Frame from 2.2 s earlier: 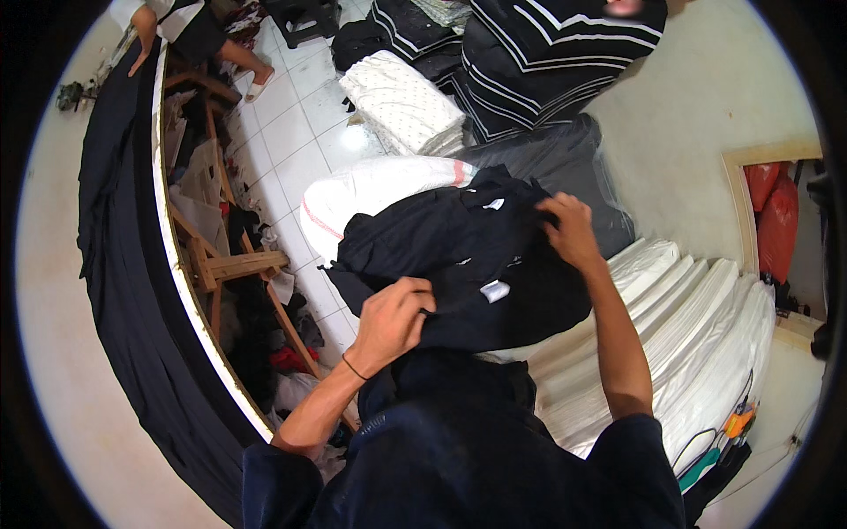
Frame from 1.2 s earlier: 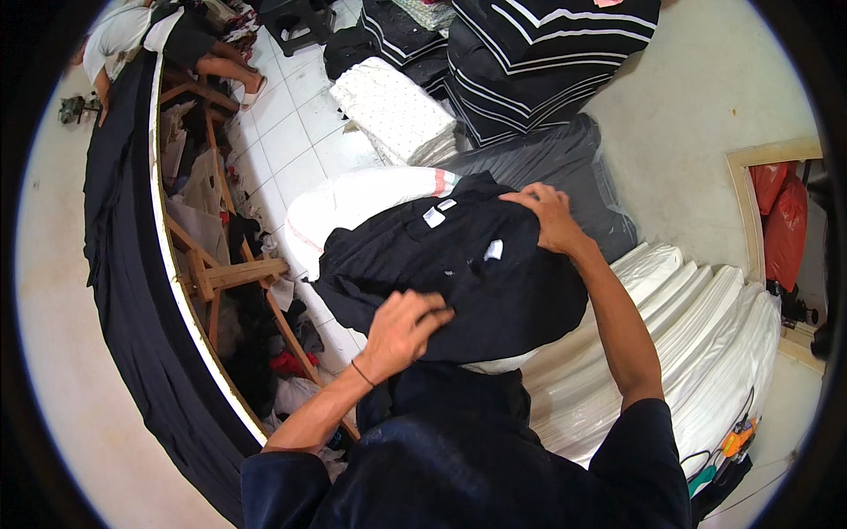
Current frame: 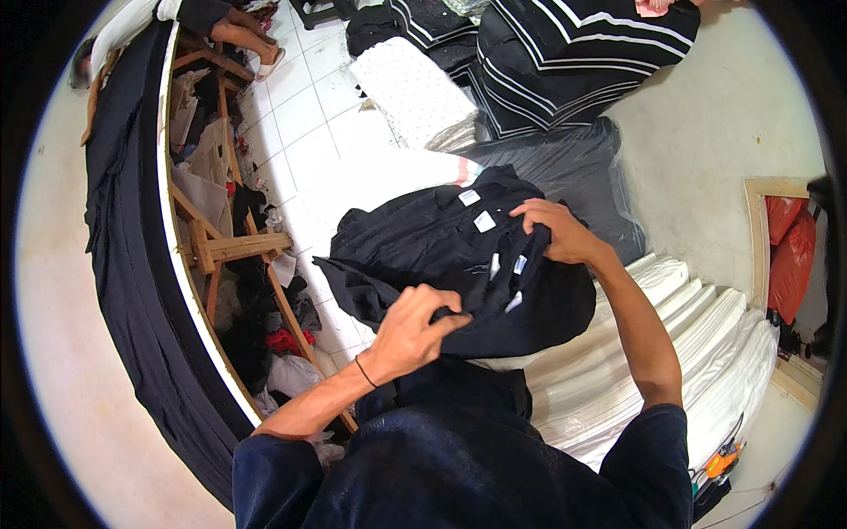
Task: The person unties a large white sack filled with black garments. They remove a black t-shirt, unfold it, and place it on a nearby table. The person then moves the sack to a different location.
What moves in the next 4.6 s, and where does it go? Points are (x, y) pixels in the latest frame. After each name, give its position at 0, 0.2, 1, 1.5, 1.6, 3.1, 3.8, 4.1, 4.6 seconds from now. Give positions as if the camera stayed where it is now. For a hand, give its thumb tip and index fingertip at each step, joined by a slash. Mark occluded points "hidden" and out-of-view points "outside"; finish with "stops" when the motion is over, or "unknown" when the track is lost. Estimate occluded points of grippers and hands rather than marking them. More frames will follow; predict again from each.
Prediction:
stack of black t-shirts: (463, 271) (467, 270) (462, 266) (464, 270) (462, 270) (458, 269) (484, 322) (490, 372) (466, 420)
left hand: (438, 332)/(468, 320) (438, 325)/(466, 297) (438, 316)/(449, 297) (454, 269)/(444, 250) (452, 273)/(448, 254) (418, 274)/(415, 252) (367, 370)/(360, 342) (359, 468)/(370, 426) outside/(392, 498)
right hand: (540, 246)/(530, 231) (554, 250)/(546, 224) (587, 269)/(573, 234) (582, 252)/(567, 226) (588, 258)/(575, 234) (555, 232)/(530, 207) (666, 339)/(690, 305) (713, 391)/(726, 331) (677, 479)/(680, 437)

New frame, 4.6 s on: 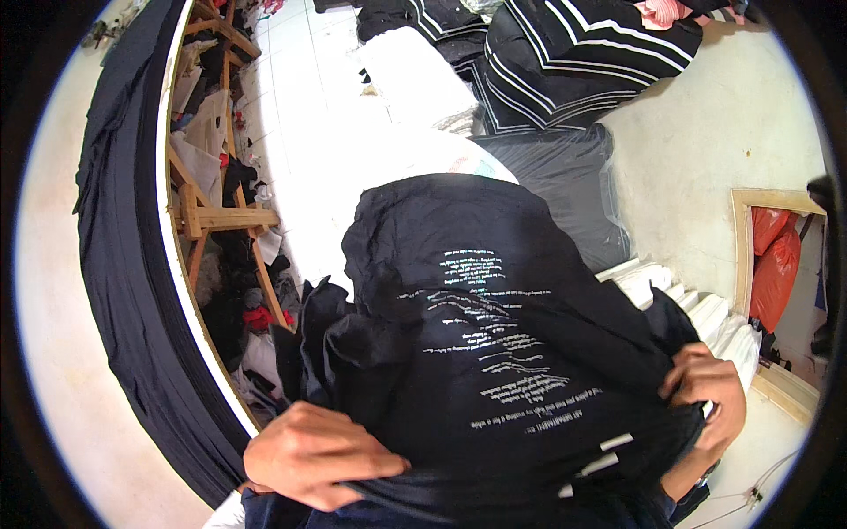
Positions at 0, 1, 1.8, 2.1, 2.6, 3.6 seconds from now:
stack of black t-shirts: (483, 350) (559, 364) (457, 303) (465, 26) (351, 215) (266, 260)
black t-shirt with white logo: hidden hidden hidden (427, 324) (400, 322) (375, 320)
left hand: (357, 497)/(384, 463) (162, 224)/(155, 201) (242, 85)/(248, 47) unknown
right hand: (681, 446)/(678, 408) (599, 365)/(624, 333) (668, 321)/(691, 273) unknown

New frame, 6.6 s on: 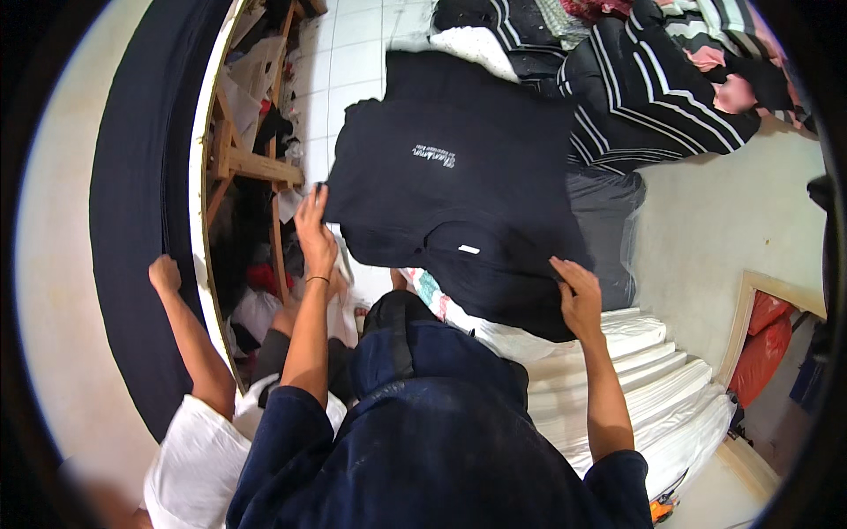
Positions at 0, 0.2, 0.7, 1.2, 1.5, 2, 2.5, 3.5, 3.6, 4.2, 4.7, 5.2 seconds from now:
stack of black t-shirts: (377, 245) (377, 245) (394, 231) (379, 263) (375, 269) (410, 246) (229, 465) (415, 263) (431, 245) (428, 232) (453, 272) (450, 285)
left hand: (316, 224)/(318, 185) (339, 239)/(340, 230) (361, 206)/(368, 208) (356, 168)/(364, 168) (343, 161)/(355, 152) (337, 235)/(369, 239) (260, 263)/(233, 242) (357, 230)/(341, 232) (356, 223)/(342, 227) (347, 204)/(347, 206) (353, 217)/(373, 220) (334, 234)/(330, 227)
right hand: (566, 283)/(555, 257) (537, 287)/(541, 251) (497, 295)/(507, 241) (509, 268)/(511, 228) (584, 252)/(567, 209) (501, 365)/(488, 335) (556, 401)/(539, 368) (494, 334)/(501, 335) (493, 345)/(500, 352) (478, 313)/(498, 314) (540, 358)/(553, 335) (548, 333)/(561, 325)

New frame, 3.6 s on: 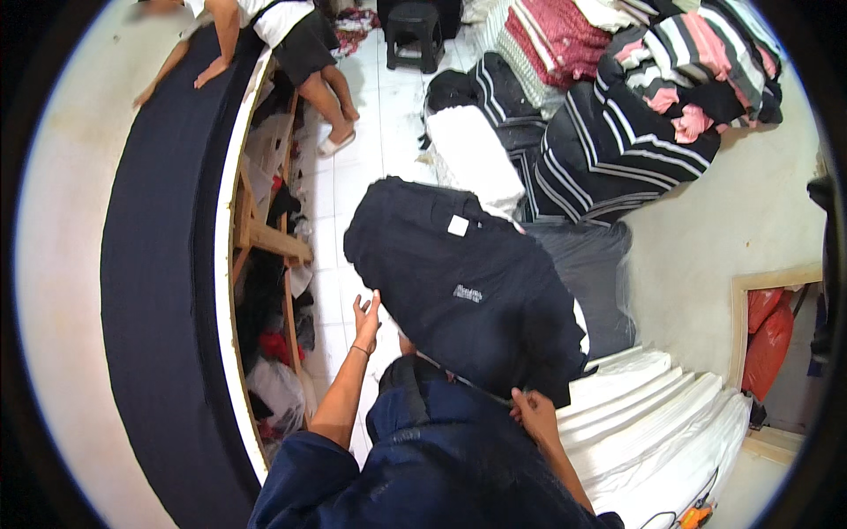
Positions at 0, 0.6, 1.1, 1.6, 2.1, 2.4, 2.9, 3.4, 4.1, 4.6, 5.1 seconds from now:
stack of black t-shirts: (463, 288) (463, 282) (478, 304) (468, 301) (480, 319) (474, 315) (507, 297) (514, 288) (507, 271) (392, 153) (346, 131)
left hand: (374, 291)/(358, 296) (364, 274)/(362, 278) (371, 286)/(388, 290) (360, 297)/(353, 293) (381, 302)/(371, 315) (390, 302)/(381, 307) (467, 253)/(448, 248) (477, 251)/(459, 243) (482, 243)/(471, 240) (349, 129)/(344, 152) (299, 117)/(295, 137)
right hand: (511, 388)/(518, 396) (495, 361)/(511, 364) (557, 388)/(565, 370) (561, 368)/(571, 362) (561, 406)/(566, 397) (560, 401)/(562, 399) (559, 398)/(562, 394) unknown

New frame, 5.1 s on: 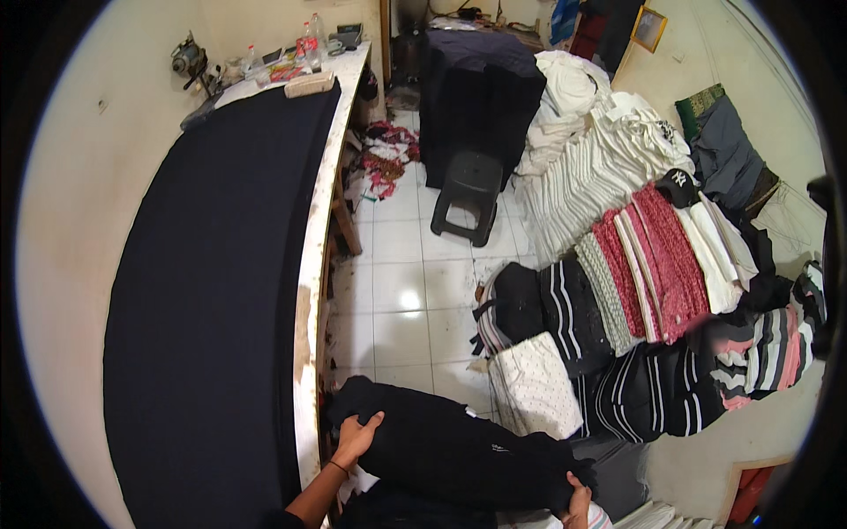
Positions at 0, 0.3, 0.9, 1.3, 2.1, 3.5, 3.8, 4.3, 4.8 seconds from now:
stack of black t-shirts: (457, 450) (466, 343) (464, 80) (486, 55) (476, 49) outside (521, 16) (572, 36) (554, 27)
left hand: (385, 413)/(373, 421) (397, 317)/(386, 331) (413, 48)/(418, 55) (443, 9)/(445, 18) (474, 39)/(470, 47) (500, 3)/(503, 13) (536, 6)/(541, 11) (561, 31)/(564, 33) (441, 34)/(432, 29)
right hand: (569, 474)/(569, 471) (575, 378)/(573, 382) (600, 111)/(602, 121) (590, 53)/(601, 63) (497, 69)/(502, 88) outside/(484, 5) (519, 14)/(522, 22) (555, 70)/(558, 76) (523, 40)/(529, 42)

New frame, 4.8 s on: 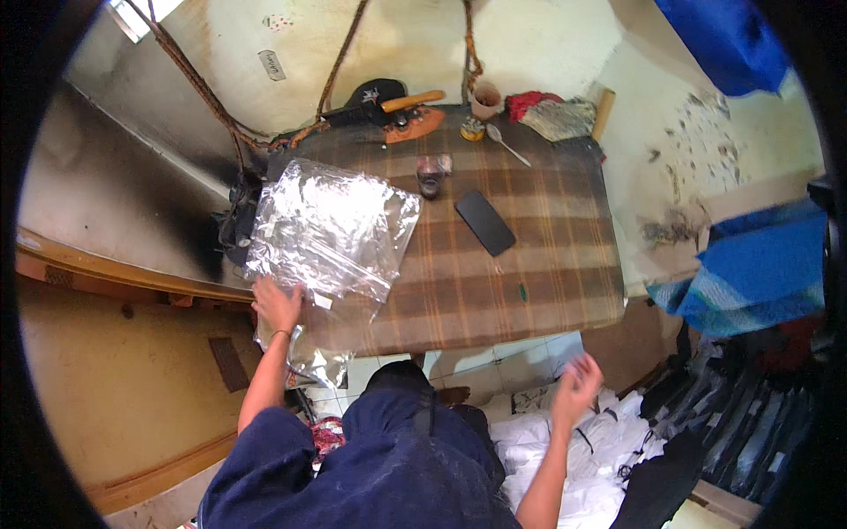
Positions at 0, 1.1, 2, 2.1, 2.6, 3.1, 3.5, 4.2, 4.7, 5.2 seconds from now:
bunch of clear plastic bags: (331, 245) (341, 218) (332, 205) (329, 211) (340, 259) (335, 275) (332, 284) (362, 225) (282, 351) (286, 457)
small drinking glass: (429, 179) (465, 104) (455, 100) (455, 100) (455, 100) (455, 100) (455, 100) hidden hidden hidden
cigarette pack: (441, 164) (441, 164) (441, 164) (441, 164) (441, 164) (518, 132) (520, 135) hidden hidden hidden
black smartphone: (484, 222) (484, 222) (484, 222) (484, 222) (484, 222) (484, 222) (482, 214) (501, 134) hidden hidden
left hand: (300, 285)/(268, 272) (287, 215)/(277, 224) (293, 247)/(288, 252) (295, 234)/(279, 240) (303, 255)/(294, 261) (297, 285)/(294, 286) (292, 290)/(290, 291) (336, 267)/(335, 259) (300, 392)/(255, 379) (308, 467)/(291, 468)
right hand: (565, 372)/(582, 361) (456, 119)/(480, 97) (360, 181)/(388, 154) (348, 181)/(387, 154) (392, 196)/(407, 184) (503, 146)/(524, 130) (483, 247)/(507, 211) (413, 250)/(414, 219) (287, 348)/(275, 331) (298, 444)/(290, 436)

